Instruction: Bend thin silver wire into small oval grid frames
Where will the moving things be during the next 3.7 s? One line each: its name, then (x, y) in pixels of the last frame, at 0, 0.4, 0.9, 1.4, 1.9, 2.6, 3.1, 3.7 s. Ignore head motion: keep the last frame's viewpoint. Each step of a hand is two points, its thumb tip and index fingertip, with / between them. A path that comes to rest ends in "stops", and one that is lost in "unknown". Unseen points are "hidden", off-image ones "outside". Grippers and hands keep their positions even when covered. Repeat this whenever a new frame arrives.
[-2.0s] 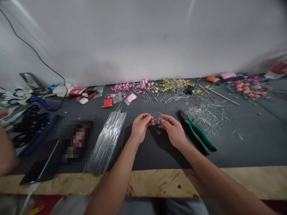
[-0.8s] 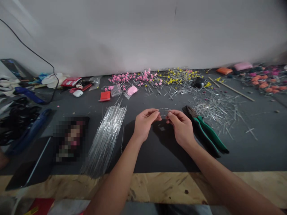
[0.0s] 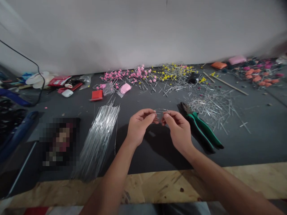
right hand: (165, 114)/(164, 114) (163, 113)/(161, 115) (161, 114)/(159, 116) (161, 114)/(159, 116) (163, 111)/(163, 114) (160, 115)/(159, 116) stops

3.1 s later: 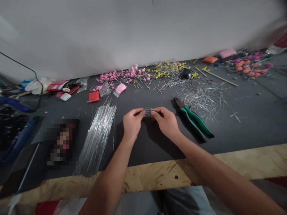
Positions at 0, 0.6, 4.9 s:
oval wire grid frame: (148, 111) (149, 111) (150, 118)
left hand: (145, 111)/(144, 110) (147, 112)/(145, 111) outside
right hand: (152, 112)/(151, 113) (152, 112)/(152, 114) (154, 118)/(153, 120)

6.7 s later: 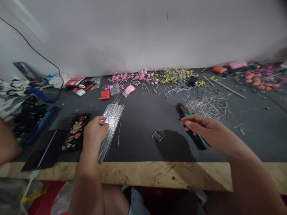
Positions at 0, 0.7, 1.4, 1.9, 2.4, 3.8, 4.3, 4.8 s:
green-handled pliers: (191, 121) (191, 121) (191, 121) (193, 123) (191, 123) (194, 123) (173, 142) (174, 137)
long silver wire: hidden (157, 117) (152, 130) (150, 125) (149, 123) (155, 99) (161, 106) (168, 114)
left hand: (106, 125)/(107, 120) (141, 128)/(146, 127) (137, 118)/(129, 112) (139, 118)/(113, 107) (140, 117)/(124, 106) (132, 112)/(130, 113) (142, 118)/(141, 118) (147, 122)/(146, 122)
right hand: (185, 122)/(181, 122) (164, 130)/(162, 125) unknown

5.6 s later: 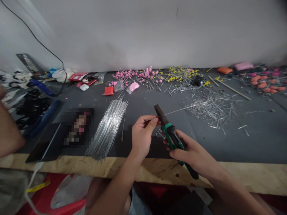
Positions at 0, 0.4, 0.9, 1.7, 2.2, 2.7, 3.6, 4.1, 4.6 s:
green-handled pliers: (173, 137) (173, 135) (177, 133) (204, 127) stops
long silver wire: (173, 112) (173, 112) (170, 108) (176, 113) (196, 130) (174, 123) (148, 114) stops
short silver wire piece: hidden hidden hidden hidden (171, 133) (176, 139) (141, 123) (141, 124) (163, 133)
left hand: (158, 119)/(156, 118) (158, 120)/(157, 119) (158, 119)/(157, 118) (155, 117)/(156, 115) (180, 137)/(181, 139) (184, 146)/(186, 148) (145, 128)/(145, 134) (144, 128)/(145, 132) (166, 136)/(167, 143)
right hand: (171, 151)/(165, 140) (172, 146)/(168, 143) (174, 144)/(173, 142) (200, 132)/(201, 131) (197, 123)/(190, 127) (188, 127)/(183, 131) (170, 135)/(166, 127) (165, 134)/(164, 128) (167, 132)/(164, 129)

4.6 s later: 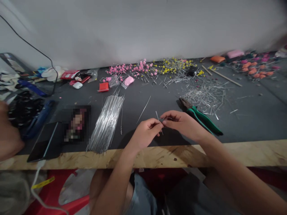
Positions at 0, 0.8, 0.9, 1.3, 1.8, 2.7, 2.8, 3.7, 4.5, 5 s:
oval wire grid frame: (162, 122) (164, 110) (163, 108) (160, 107) (160, 109) (162, 112) (163, 114) (151, 127) (156, 103) (160, 99)
short silver wire piece: (159, 122) (174, 113) (178, 110) (172, 115) (169, 115) (172, 123) (171, 121) (168, 123) (160, 112) (169, 105)
left hand: (163, 125)/(164, 131) (162, 121)/(162, 120) (160, 119)/(159, 119) (159, 120)/(157, 121) (161, 116)/(156, 118) (156, 117)/(159, 116) (157, 119)/(162, 120) (154, 117)/(153, 116) (159, 115)/(156, 111) (157, 112)/(158, 109)
right hand: (163, 121)/(160, 119) (178, 107)/(177, 111) (184, 104)/(183, 107) (177, 109)/(177, 113) (170, 115)/(169, 117) (176, 113)/(178, 117) (171, 116)/(172, 120) (164, 118)/(166, 123) (160, 111)/(161, 116) (163, 107)/(163, 115)

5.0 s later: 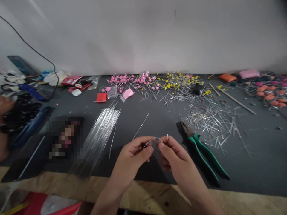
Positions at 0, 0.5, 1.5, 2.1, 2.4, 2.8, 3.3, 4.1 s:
oval wire grid frame: (153, 142) (156, 145) (149, 138) (161, 142) (159, 139) (157, 137) (155, 137) (157, 138)
short silver wire piece: (167, 139) (180, 137) hidden hidden (187, 151) (186, 135) (174, 142) (168, 144)
left hand: (152, 146)/(153, 140) (150, 145)/(153, 144) (152, 141)/(150, 142) (156, 142)/(159, 140) (154, 140)/(154, 139) (152, 138)/(151, 137) (151, 139)/(149, 138) (152, 142)/(151, 138)
right hand: (159, 142)/(158, 150) (173, 137)/(165, 140) (160, 147)/(158, 146) (168, 144)/(168, 149) (196, 140)/(185, 142) (195, 139)/(185, 139) (183, 138)/(179, 136) (175, 143)/(173, 137)

